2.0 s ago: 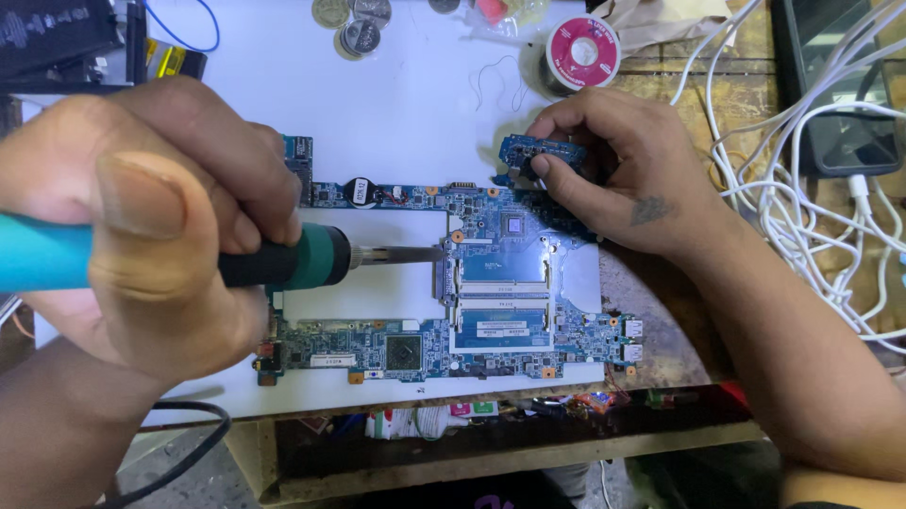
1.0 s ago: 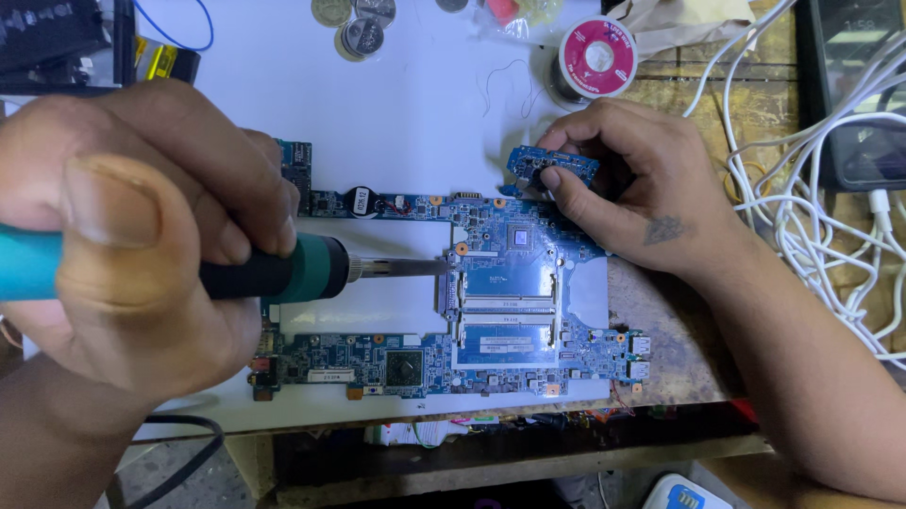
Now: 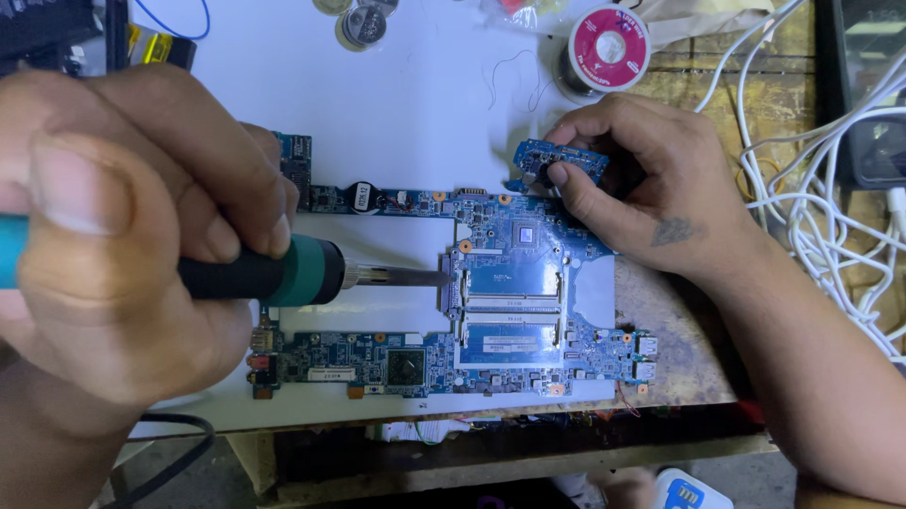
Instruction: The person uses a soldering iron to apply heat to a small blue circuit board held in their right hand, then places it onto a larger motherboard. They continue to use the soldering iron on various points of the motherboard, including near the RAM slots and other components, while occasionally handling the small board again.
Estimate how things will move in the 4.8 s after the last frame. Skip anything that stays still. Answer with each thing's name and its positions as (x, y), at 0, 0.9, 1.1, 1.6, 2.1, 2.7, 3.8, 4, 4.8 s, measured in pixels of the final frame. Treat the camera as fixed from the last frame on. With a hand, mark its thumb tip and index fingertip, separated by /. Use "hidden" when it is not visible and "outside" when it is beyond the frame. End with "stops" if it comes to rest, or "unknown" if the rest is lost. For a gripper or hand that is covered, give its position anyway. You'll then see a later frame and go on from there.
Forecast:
teal soldering iron: (280, 271) (278, 287) (275, 287) (276, 286) (279, 289) (265, 258) (289, 280) (282, 283) (269, 272)
small blue circuit board: (556, 161) (554, 158) (552, 158) (553, 157) (553, 159) (550, 155) (485, 156) stops
left hand: (210, 171)/(179, 215) (127, 170)/(193, 240) (121, 178)/(188, 240) (128, 173)/(186, 243) (216, 189)/(190, 231) (93, 114)/(185, 204) (175, 159)/(236, 152) (137, 124)/(226, 191) (111, 92)/(242, 194)
right hand: (561, 174)/(563, 142) (558, 173)/(561, 138) (556, 172)/(558, 137) (556, 169)/(558, 134) (557, 173)/(557, 138) (554, 172)/(555, 130) (502, 213)/(479, 127) (503, 212)/(477, 123) (507, 204)/(481, 128)

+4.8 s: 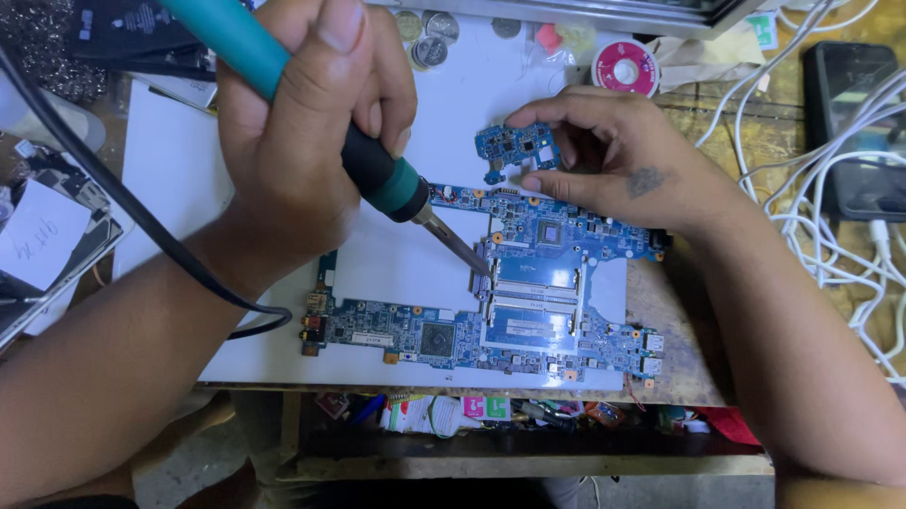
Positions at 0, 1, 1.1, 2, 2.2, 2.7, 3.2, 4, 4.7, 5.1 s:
teal soldering iron: (378, 173) (376, 172) (377, 172) (364, 160) (364, 156) (360, 158) stops
small blue circuit board: (515, 147) (521, 166) (521, 165) (532, 158) (539, 158) (560, 168) (549, 154) (561, 159) stops
left hand: (332, 26)/(365, 121) (342, 16)/(361, 103) (345, 16)/(360, 105) (312, 18)/(336, 104) (312, 10)/(340, 109) (310, 7)/(345, 130) (312, 8)/(338, 136) (310, 14)/(333, 128) (312, 27)/(333, 131) (304, 29)/(333, 131)
right hand: (530, 193)/(513, 131) (524, 196)/(511, 140) (525, 201)/(513, 141) (529, 191)/(526, 131) (532, 189)/(529, 125) (554, 186)/(547, 141) (571, 173)/(572, 134) (615, 98)/(619, 75) (603, 107)/(610, 90) (591, 109)/(601, 102)

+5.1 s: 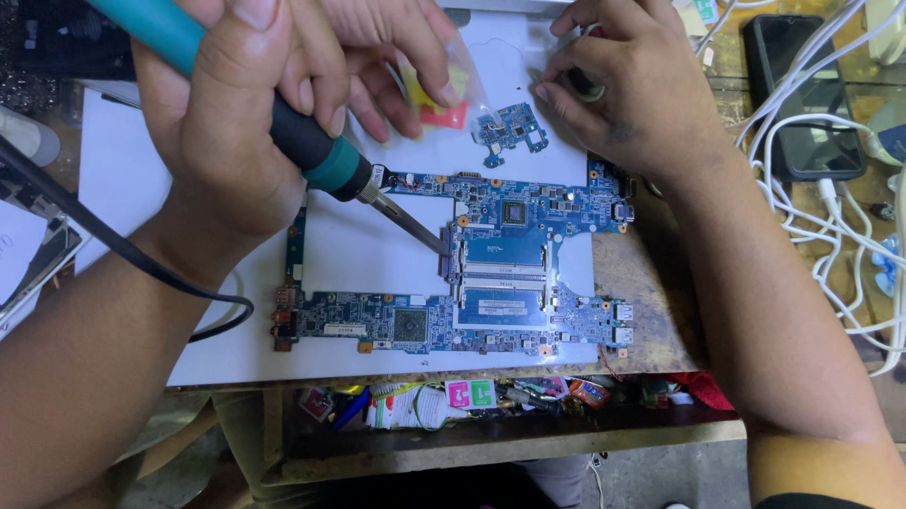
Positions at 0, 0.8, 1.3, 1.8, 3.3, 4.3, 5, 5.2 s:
left hand: (241, 10)/(286, 120) (244, 12)/(288, 118) (252, 4)/(280, 115) (252, 8)/(285, 119) (257, 17)/(280, 129) stops

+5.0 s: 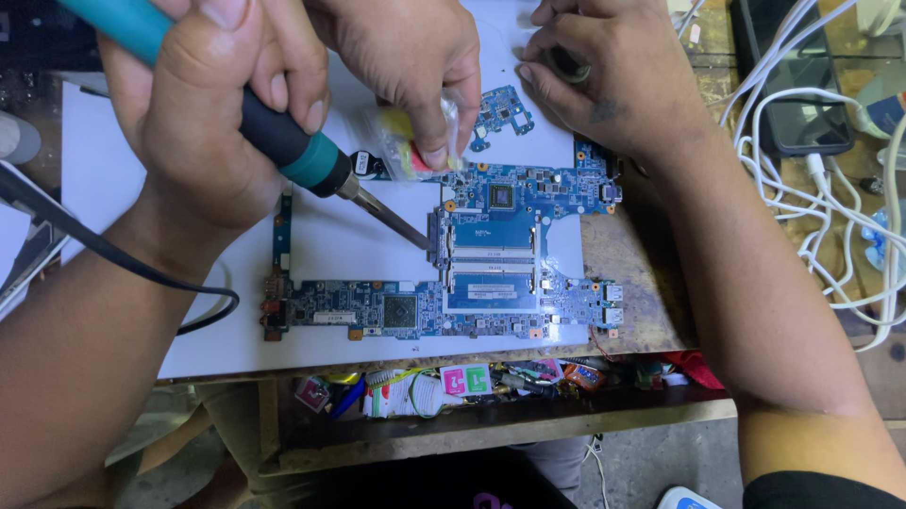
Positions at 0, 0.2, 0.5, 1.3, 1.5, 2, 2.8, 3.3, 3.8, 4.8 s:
left hand: outside/(255, 110) outside/(253, 107) outside/(248, 108) (208, 0)/(253, 113) outside/(253, 114) outside/(256, 113) outside/(251, 117) (215, 3)/(252, 98) (145, 5)/(211, 69) (212, 21)/(264, 116)
right hand: (542, 78)/(538, 62) (539, 77)/(541, 63) (539, 78)/(541, 61) (539, 81)/(543, 68) (538, 81)/(545, 71) (540, 80)/(543, 67) (533, 89)/(547, 68) stops

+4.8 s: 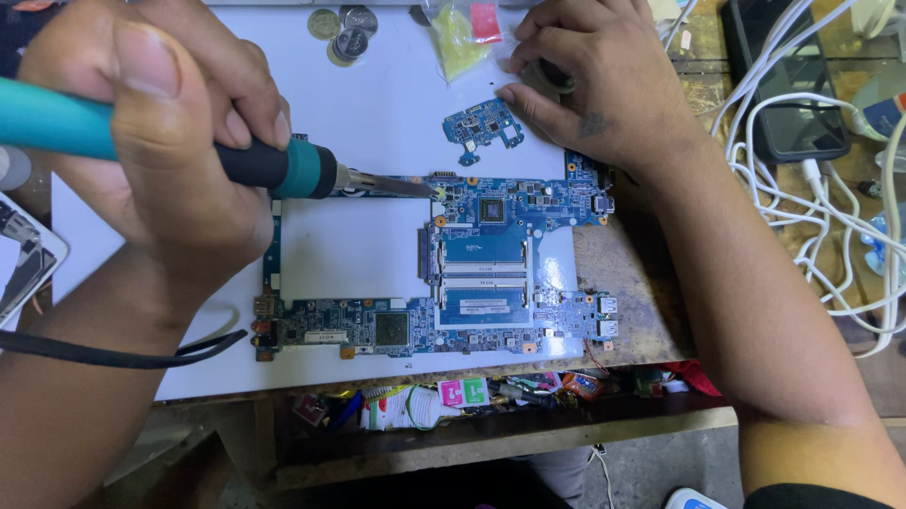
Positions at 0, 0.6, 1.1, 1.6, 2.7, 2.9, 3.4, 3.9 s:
teal soldering iron: (273, 168) (278, 177) (258, 173) (255, 174) (268, 183) (269, 187) (275, 185) (275, 183)
left hand: (163, 48)/(234, 136) (187, 30)/(241, 150) (162, 32)/(220, 138) (169, 28)/(212, 118) (169, 49)/(231, 162) (174, 50)/(230, 169) (191, 60)/(223, 159) (193, 48)/(239, 163)
right hand: (518, 94)/(531, 69) (520, 94)/(530, 65) (470, 195)/(464, 172) (481, 159)/(475, 137) (500, 108)/(507, 96) (502, 110)/(506, 96) (494, 108)/(507, 92) (491, 113)/(504, 94)

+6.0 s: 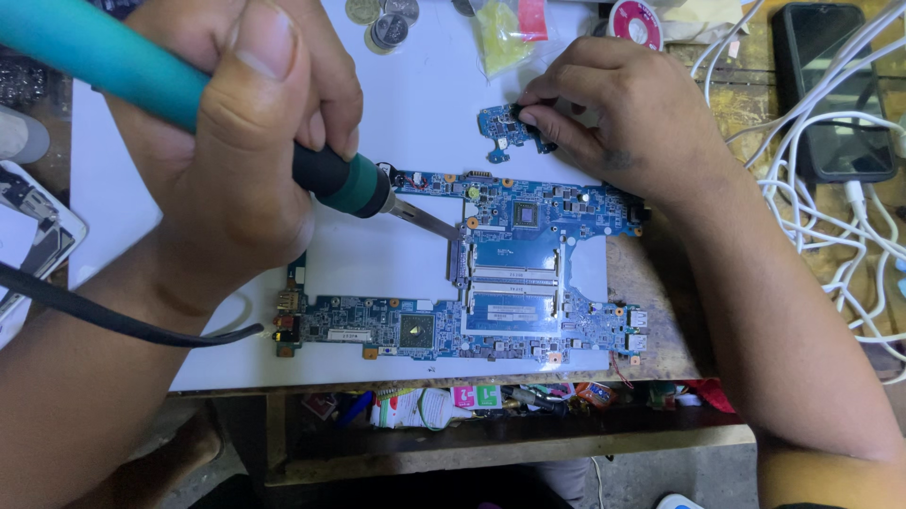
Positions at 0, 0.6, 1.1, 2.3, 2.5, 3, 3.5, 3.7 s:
teal soldering iron: (330, 175) (331, 178) (331, 179) (336, 183) (336, 186) stops
left hand: (267, 35)/(292, 138) (270, 36)/(289, 130) (273, 37)/(285, 150) (285, 45)/(295, 116) (285, 49)/(301, 105) (301, 57)/(301, 154) (292, 54)/(306, 145) (302, 54)/(305, 160)
right hand: (530, 119)/(541, 105) (531, 120)/(543, 106) (531, 122)/(543, 108) (530, 123)/(543, 111) (527, 121)/(539, 100) (536, 113)/(535, 50) (526, 124)/(536, 109) (522, 131)/(533, 117)

